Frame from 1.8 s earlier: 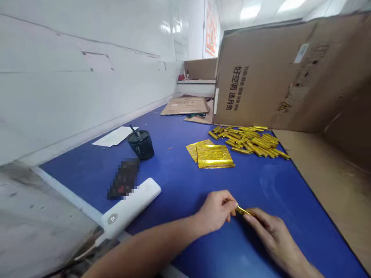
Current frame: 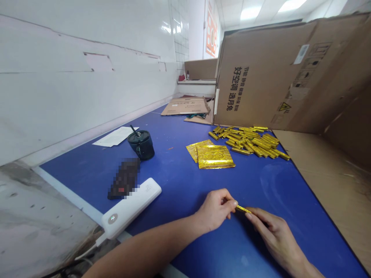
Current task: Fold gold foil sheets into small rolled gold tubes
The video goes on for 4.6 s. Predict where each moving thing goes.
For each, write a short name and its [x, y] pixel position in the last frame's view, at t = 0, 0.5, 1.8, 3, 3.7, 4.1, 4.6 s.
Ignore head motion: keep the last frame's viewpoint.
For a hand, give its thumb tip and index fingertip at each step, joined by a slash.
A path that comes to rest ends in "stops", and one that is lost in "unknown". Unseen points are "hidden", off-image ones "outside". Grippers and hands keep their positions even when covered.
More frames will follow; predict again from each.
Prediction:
left hand: [236, 202]/[234, 206] [235, 200]/[236, 200] [236, 203]/[237, 202] [236, 205]/[237, 202] [187, 172]/[187, 154] [121, 180]/[107, 168] [137, 164]/[131, 155]

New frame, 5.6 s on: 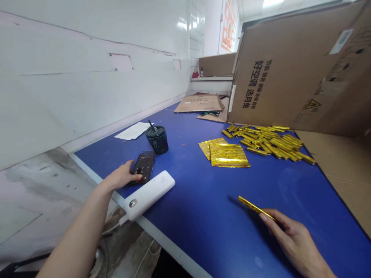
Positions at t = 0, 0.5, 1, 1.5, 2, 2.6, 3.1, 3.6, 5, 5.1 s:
folded gold foil strip: [254, 208] [254, 208] [257, 209] [255, 206] [258, 204] [261, 203] [269, 204] [268, 204] [269, 230] [273, 220]
left hand: [142, 175]/[134, 161] [171, 164]/[169, 155] [256, 212]/[254, 215] [252, 205]/[250, 210] [252, 202]/[252, 202] [259, 196]/[255, 200] [264, 208]/[260, 201] [262, 209]/[262, 205] [265, 217]/[263, 209] [265, 209]/[257, 204]
right hand: [261, 219]/[254, 213] [260, 219]/[253, 213] [262, 220]/[253, 213] [268, 214]/[262, 218] [267, 210]/[260, 211] [269, 211]/[263, 210] [278, 205]/[286, 201] [280, 203]/[284, 199] [274, 206]/[273, 208] [276, 204]/[271, 202]

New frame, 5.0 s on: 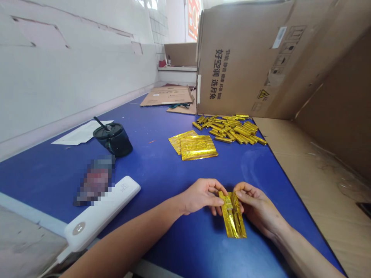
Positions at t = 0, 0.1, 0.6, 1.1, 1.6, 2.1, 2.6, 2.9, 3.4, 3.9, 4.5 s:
folded gold foil strip: [232, 215] [236, 204] [223, 178] [227, 185] [227, 198] [226, 204] [225, 206] [225, 206] [231, 206] stops
left hand: [228, 204]/[227, 196] [228, 197]/[223, 192] [214, 177]/[214, 178] [218, 181]/[212, 178] [221, 199]/[229, 196] [222, 201]/[227, 201] [221, 198]/[228, 201] [222, 199]/[230, 199] [222, 206]/[233, 206] [221, 210]/[236, 205] [225, 209]/[235, 199]
right hand: [236, 191]/[236, 193] [238, 188]/[235, 186] [238, 189]/[240, 183] [237, 188]/[237, 191] [237, 188]/[235, 196] [235, 191]/[234, 196] [232, 193]/[234, 203] [232, 192]/[235, 203] [236, 188]/[240, 197] stops

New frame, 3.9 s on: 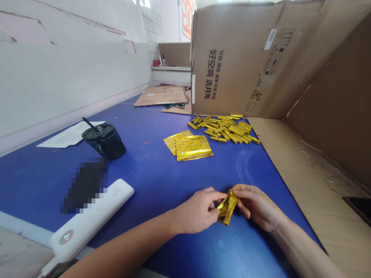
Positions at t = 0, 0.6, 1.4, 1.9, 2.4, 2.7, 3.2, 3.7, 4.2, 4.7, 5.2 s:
folded gold foil strip: [228, 207] [228, 204] [229, 201] [229, 195] [228, 195] [227, 194] [223, 193] [223, 192] [225, 194] [227, 190] [224, 193]
left hand: [217, 210]/[231, 205] [221, 209]/[230, 199] [219, 214]/[236, 200] [222, 205]/[237, 199] [224, 207]/[233, 194] [220, 202]/[230, 193] [212, 191]/[220, 189] [218, 194]/[220, 187] [218, 192]/[217, 187] [217, 186]/[211, 183] [215, 187]/[212, 191]
right hand: [232, 191]/[233, 197] [233, 189]/[234, 195] [232, 187]/[233, 194] [235, 185]/[235, 189] [235, 185]/[236, 188] [234, 187]/[232, 183] [232, 191]/[230, 186] [234, 190]/[231, 182] [228, 198]/[225, 189] [231, 195]/[229, 187] [227, 201]/[224, 192]

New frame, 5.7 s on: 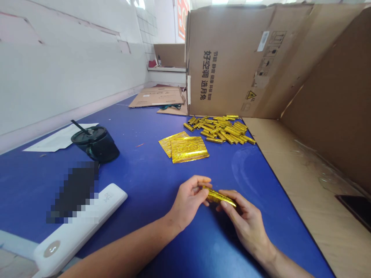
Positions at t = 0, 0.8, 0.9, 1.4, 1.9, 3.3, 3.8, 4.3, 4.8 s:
folded gold foil strip: [219, 197] [220, 199] [219, 198] [217, 194] [217, 199] [217, 187] [217, 190] [212, 188] hidden
left hand: [211, 190]/[210, 181] [216, 195]/[216, 193] [216, 196]/[217, 191] [213, 188]/[212, 188] [217, 199]/[218, 194] [207, 180]/[204, 177] [212, 188]/[210, 186] [204, 179]/[203, 178] [200, 174]/[199, 176]
right hand: [223, 202]/[218, 194] [223, 201]/[217, 194] [223, 201]/[216, 196] [229, 195]/[221, 190] [219, 202]/[216, 195] [227, 193]/[226, 184] [227, 193]/[224, 185] [219, 192]/[216, 189] [223, 148]/[221, 148]

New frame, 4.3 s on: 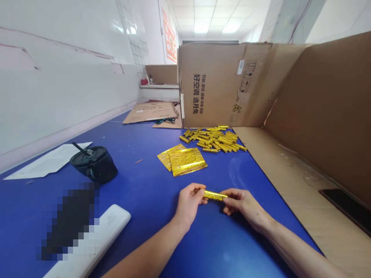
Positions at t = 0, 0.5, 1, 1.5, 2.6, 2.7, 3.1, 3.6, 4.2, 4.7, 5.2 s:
gold foil sheet with paper backing: [187, 161] [187, 161] [188, 163] [202, 156] [218, 195] [220, 194] [221, 195] [220, 208] [223, 197] [228, 201] [225, 201]
left hand: [206, 189]/[205, 188] [202, 185]/[201, 186] [203, 186]/[202, 190] [205, 195]/[209, 196] [213, 221]/[225, 206] [213, 225]/[225, 202] [205, 197]/[208, 202] [205, 205]/[203, 192] [210, 203]/[214, 186] [211, 204]/[211, 180] [206, 193]/[202, 198]
right hand: [222, 199]/[219, 197] [220, 158]/[218, 157] [205, 169]/[201, 172] [221, 164]/[215, 160] [240, 212]/[225, 200] [240, 206]/[228, 200] [236, 199]/[230, 196] [233, 201]/[235, 207] [242, 189]/[240, 175] [246, 188]/[238, 184] [242, 191]/[241, 195]

